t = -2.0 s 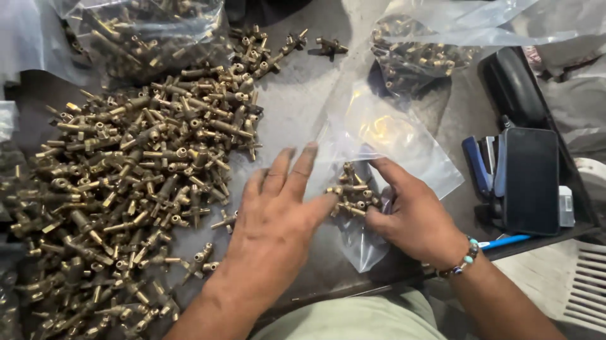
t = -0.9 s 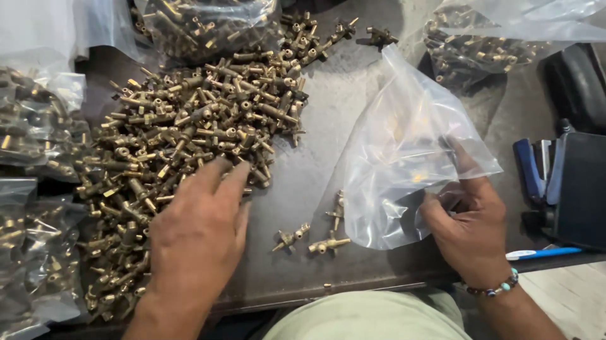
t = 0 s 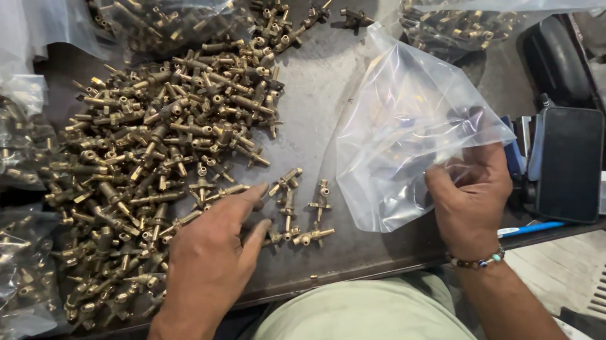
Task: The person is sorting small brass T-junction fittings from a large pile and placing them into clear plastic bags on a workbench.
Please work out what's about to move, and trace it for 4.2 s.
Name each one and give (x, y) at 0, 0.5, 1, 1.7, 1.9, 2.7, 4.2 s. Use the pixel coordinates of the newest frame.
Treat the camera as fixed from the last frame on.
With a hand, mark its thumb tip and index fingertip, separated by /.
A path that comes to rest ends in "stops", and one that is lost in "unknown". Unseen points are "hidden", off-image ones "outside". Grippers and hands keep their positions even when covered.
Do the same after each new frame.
clear plastic bag: (412, 137) (406, 139) (389, 135) (415, 105) (467, 80) (442, 79) (433, 94)
handful of brass fittings: (298, 212) (298, 216) (306, 220) (390, 128) hidden hidden hidden
handful of brass fittings: hidden hidden hidden hidden hidden (308, 198) (348, 213)
left hand: (265, 226)/(259, 187) (333, 248)/(329, 186) (322, 226)/(321, 197) (374, 124)/(399, 86) (298, 108)/(314, 71) (269, 189)/(277, 142) (351, 234)/(349, 215)
right hand: (431, 166)/(463, 123) (430, 172)/(469, 112) (419, 160)/(446, 73) (427, 143)/(440, 67) (481, 103)/(519, 21) (441, 109)/(490, 52) (448, 123)/(497, 45)

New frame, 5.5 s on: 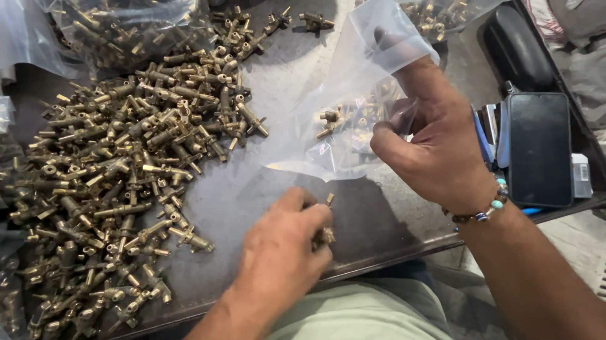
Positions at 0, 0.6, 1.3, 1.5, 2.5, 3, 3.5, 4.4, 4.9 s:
clear plastic bag: (355, 104) (354, 102) (402, 73) (374, 73) (373, 79) (376, 78) (371, 75) (383, 62) (381, 69)
handful of brass fittings: (322, 229) (276, 181) hidden hidden hidden hidden hidden hidden hidden
handful of brass fittings: hidden hidden hidden hidden (297, 198) (308, 202) (328, 185) (363, 77) hidden
left hand: (321, 244)/(324, 222) (304, 203)/(302, 180) (222, 115)/(224, 79) (227, 142)/(232, 99) (234, 209)/(233, 175) (285, 234)/(277, 209) (340, 219)/(347, 179) (343, 61)/(373, 14) (314, 105)/(345, 76)
right hand: (380, 128)/(384, 40) (377, 134)/(383, 37) (422, 70)/(458, 18) (388, 90)/(425, 21) (377, 94)/(409, 25) (377, 95)/(409, 23) (383, 100)/(412, 16) (394, 100)/(411, 10) (398, 100)/(404, 12)

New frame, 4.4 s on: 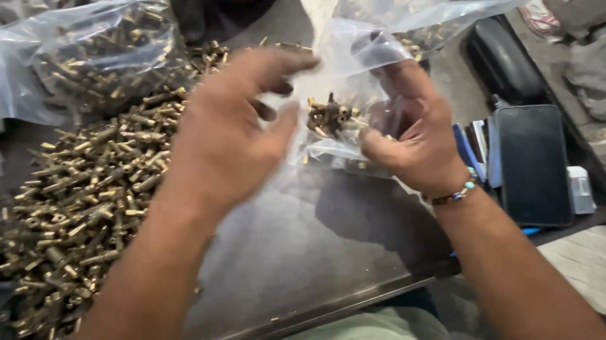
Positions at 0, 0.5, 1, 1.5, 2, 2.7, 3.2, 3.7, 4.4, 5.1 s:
clear plastic bag: (350, 99) (348, 107) (357, 57) (348, 88) (346, 90) (343, 92) (343, 93) (344, 95) (342, 97) (338, 89)
handful of brass fittings: hidden hidden hidden hidden (254, 198) (261, 205) (264, 215) (268, 218) (271, 235) (267, 225)
left hand: (302, 109)/(326, 64) (287, 145)/(314, 116) (256, 89)/(239, 76) (211, 164)/(216, 120) (220, 221)/(215, 182) (237, 240)/(253, 211) (239, 225)/(244, 201) (240, 217)/(266, 188) (260, 181)/(257, 161) (302, 232)/(285, 212)
right hand: (365, 134)/(371, 49) (368, 135)/(363, 52) (427, 15)/(442, 24) (382, 85)/(392, 12) (379, 85)/(387, 8) (379, 84)/(381, 17) (379, 87)/(379, 15) (380, 84)/(384, 15) (379, 83)/(382, 27) (370, 103)/(377, 19)

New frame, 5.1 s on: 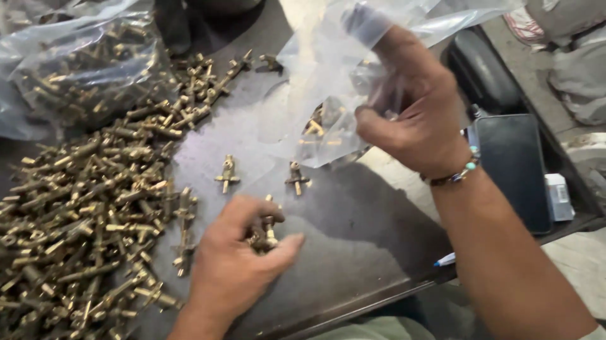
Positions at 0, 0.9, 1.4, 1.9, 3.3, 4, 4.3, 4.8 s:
clear plastic bag: (331, 94) (374, 80) (351, 95) (341, 95) (339, 99) (332, 101) (331, 102) (344, 79)
handful of brass fittings: (262, 232) (373, 107) hidden hidden hidden hidden hidden hidden
handful of brass fittings: hidden hidden hidden (248, 207) (292, 183) (260, 208) (287, 214) (316, 89)
left hand: (298, 239)/(280, 219) (375, 127)/(367, 74) (194, 204)/(180, 165) (197, 224)/(191, 178) (314, 202)/(310, 166) (274, 198)/(265, 176) (305, 228)/(292, 211) (340, 116)/(336, 109)
right hand: (364, 108)/(368, 24) (384, 112)/(414, 17) (384, 89)/(412, 8) (377, 89)/(393, 17) (375, 93)/(395, 11) (366, 105)/(375, 20) (367, 104)/(377, 23) (359, 120)/(364, 23)

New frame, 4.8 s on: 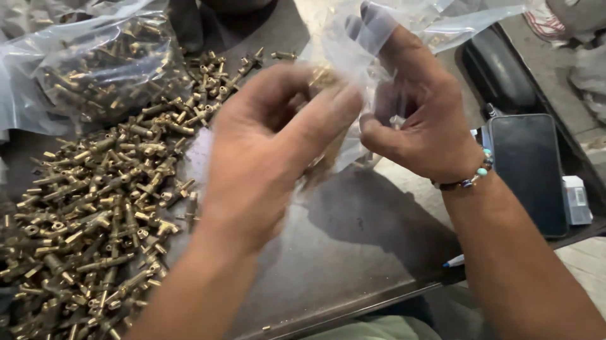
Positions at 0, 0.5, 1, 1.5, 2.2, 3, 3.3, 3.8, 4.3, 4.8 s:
clear plastic bag: (350, 76) (355, 85) (380, 81) (315, 111) (317, 117) (313, 119) (316, 117) (314, 117) (338, 115) (320, 115)
handful of brass fittings: (320, 85) (349, 113) hidden hidden hidden hidden hidden hidden hidden hidden
handful of brass fittings: hidden hidden hidden hidden (229, 263) (235, 239) (237, 240) (254, 227) (309, 89) hidden
brass T-junction fitting: hidden hidden hidden hidden hidden hidden hidden hidden (371, 274) (420, 242)
left hand: (343, 112)/(340, 106) (363, 146)/(353, 80) (320, 148)/(311, 136) (190, 207)/(181, 173) (186, 303)/(185, 251) (200, 304)/(193, 289) (257, 265)/(223, 211) (274, 235)/(256, 207) (348, 95)/(323, 84) (397, 259)/(417, 239)
right hand: (365, 116)/(371, 19) (369, 110)/(385, 19) (426, 78)/(432, 10) (345, 125)/(344, 38) (348, 108)/(351, 25) (342, 106)/(338, 30) (349, 109)/(345, 34) (347, 113)/(345, 29) (341, 127)/(335, 25) (352, 114)/(350, 25)

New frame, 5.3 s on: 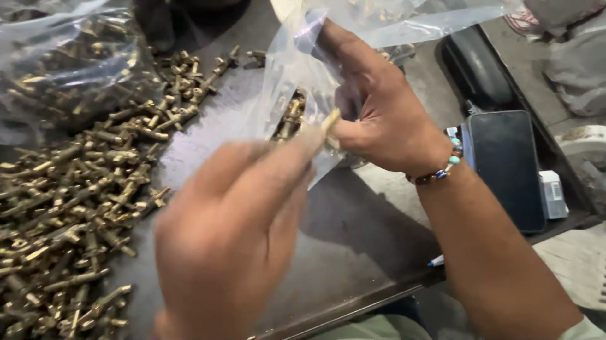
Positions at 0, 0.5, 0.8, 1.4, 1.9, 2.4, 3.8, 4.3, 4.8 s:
clear plastic bag: (298, 99) (295, 90) (271, 108) (279, 125) (277, 128) (278, 128) (271, 124) (268, 121) (273, 120)
handful of brass fittings: hidden hidden hidden (167, 204) (210, 232) (221, 235) (249, 242) (258, 245) (228, 233)
left hand: (316, 185)/(319, 143) (219, 63)/(199, 108) (144, 88)/(147, 115) (159, 245)/(154, 209) (156, 273)/(148, 244) (212, 280)/(211, 255) (281, 286)/(256, 199) (269, 269)/(258, 218) (242, 252)/(239, 226)
right hand: (329, 127)/(316, 26) (366, 94)/outside (333, 104)/(328, 17) (325, 120)/(299, 81) (324, 121)/(297, 82) (323, 121)/(299, 85) (322, 120)/(294, 73) (323, 119)/(299, 56) (325, 117)/(300, 49)

